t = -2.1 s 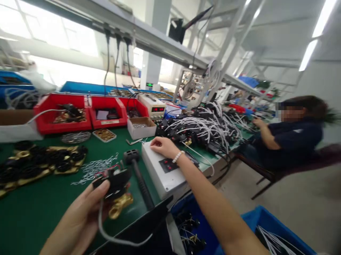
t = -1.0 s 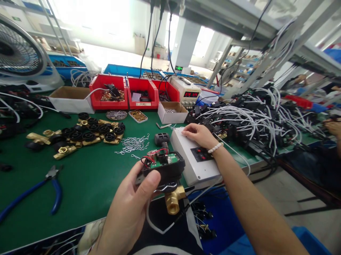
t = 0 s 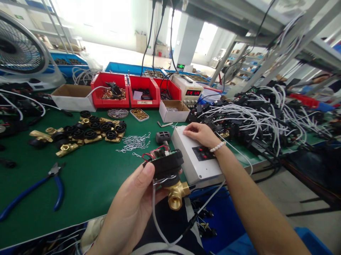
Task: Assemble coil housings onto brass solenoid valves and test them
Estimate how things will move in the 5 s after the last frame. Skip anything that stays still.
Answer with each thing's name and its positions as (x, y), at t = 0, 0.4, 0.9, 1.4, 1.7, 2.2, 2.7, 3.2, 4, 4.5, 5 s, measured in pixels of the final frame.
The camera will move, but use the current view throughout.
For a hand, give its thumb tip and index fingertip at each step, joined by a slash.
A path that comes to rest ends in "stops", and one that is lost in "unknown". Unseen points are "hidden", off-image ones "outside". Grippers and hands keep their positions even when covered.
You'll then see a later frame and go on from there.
brass valve with black coil housing: (166, 174) (167, 174) (168, 171) (159, 177) (132, 191) (133, 195) (142, 187) (140, 197) (141, 207) (128, 197) (137, 188)
left hand: (154, 160)/(165, 156) (155, 162)/(163, 157) (153, 159)/(161, 152) (154, 168)/(168, 165) (149, 168)/(156, 168) (149, 166)/(158, 170) (150, 168)/(167, 161) (146, 166)/(177, 158) (139, 158)/(173, 156) (129, 158)/(148, 158) (81, 162)/(131, 142)
right hand: (183, 132)/(185, 134) (183, 133)/(184, 134) (183, 133)/(185, 133) (182, 133)/(184, 133) (181, 133)/(184, 133) (180, 130)/(185, 131) (181, 128)/(185, 132) (181, 131)/(184, 132) (181, 133)/(184, 133) (191, 169)/(188, 152) (163, 190)/(162, 179)

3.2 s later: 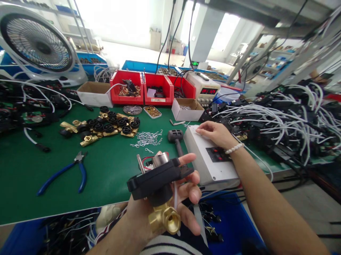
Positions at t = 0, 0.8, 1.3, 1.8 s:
brass valve with black coil housing: (159, 190) (158, 200) (148, 189) (156, 181)
left hand: (165, 161)/(194, 157) (157, 153)/(191, 154) (149, 152)/(167, 154) (113, 151)/(149, 138)
right hand: (195, 130)/(198, 132) (195, 132)/(198, 132) (210, 168)/(206, 151) (179, 186)/(180, 175)

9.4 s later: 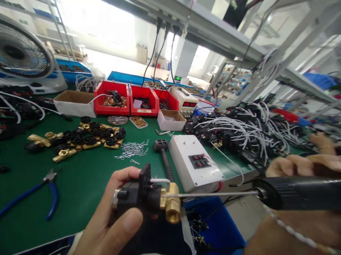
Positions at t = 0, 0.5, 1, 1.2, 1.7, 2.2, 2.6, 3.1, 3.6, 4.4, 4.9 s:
brass valve with black coil housing: (147, 197) (153, 190) (159, 182) (153, 185) (148, 207) (154, 211) (149, 181) (143, 185) (148, 194) (153, 192) (151, 186)
black electric screwdriver: hidden (251, 178) (223, 156) (230, 164) stops

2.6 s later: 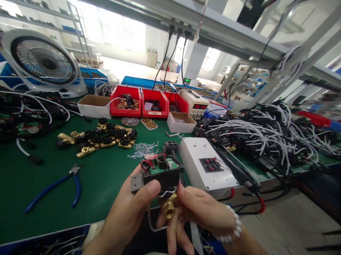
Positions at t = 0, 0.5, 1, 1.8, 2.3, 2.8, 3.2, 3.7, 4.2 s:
brass valve with black coil housing: (163, 181) (158, 183) (164, 192) (169, 190) (165, 185) (159, 174) (154, 175) (152, 172) (134, 184)
left hand: (158, 176)/(165, 162) (132, 168)/(157, 165) (145, 176)/(165, 174) (150, 176)/(172, 175) (146, 169)/(165, 168) (163, 174)/(153, 159) (144, 163)/(153, 162) (139, 164)/(153, 162) (143, 173)/(150, 169)
right hand: (180, 180)/(168, 219) (191, 140)/(194, 145) (190, 143)/(192, 144) (193, 144)/(192, 144) (192, 144)/(192, 144) (189, 142)/(193, 144) stops

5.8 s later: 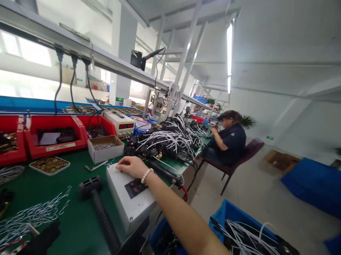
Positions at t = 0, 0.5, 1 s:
right hand: (115, 170)/(117, 169) (135, 143)/(134, 148) outside

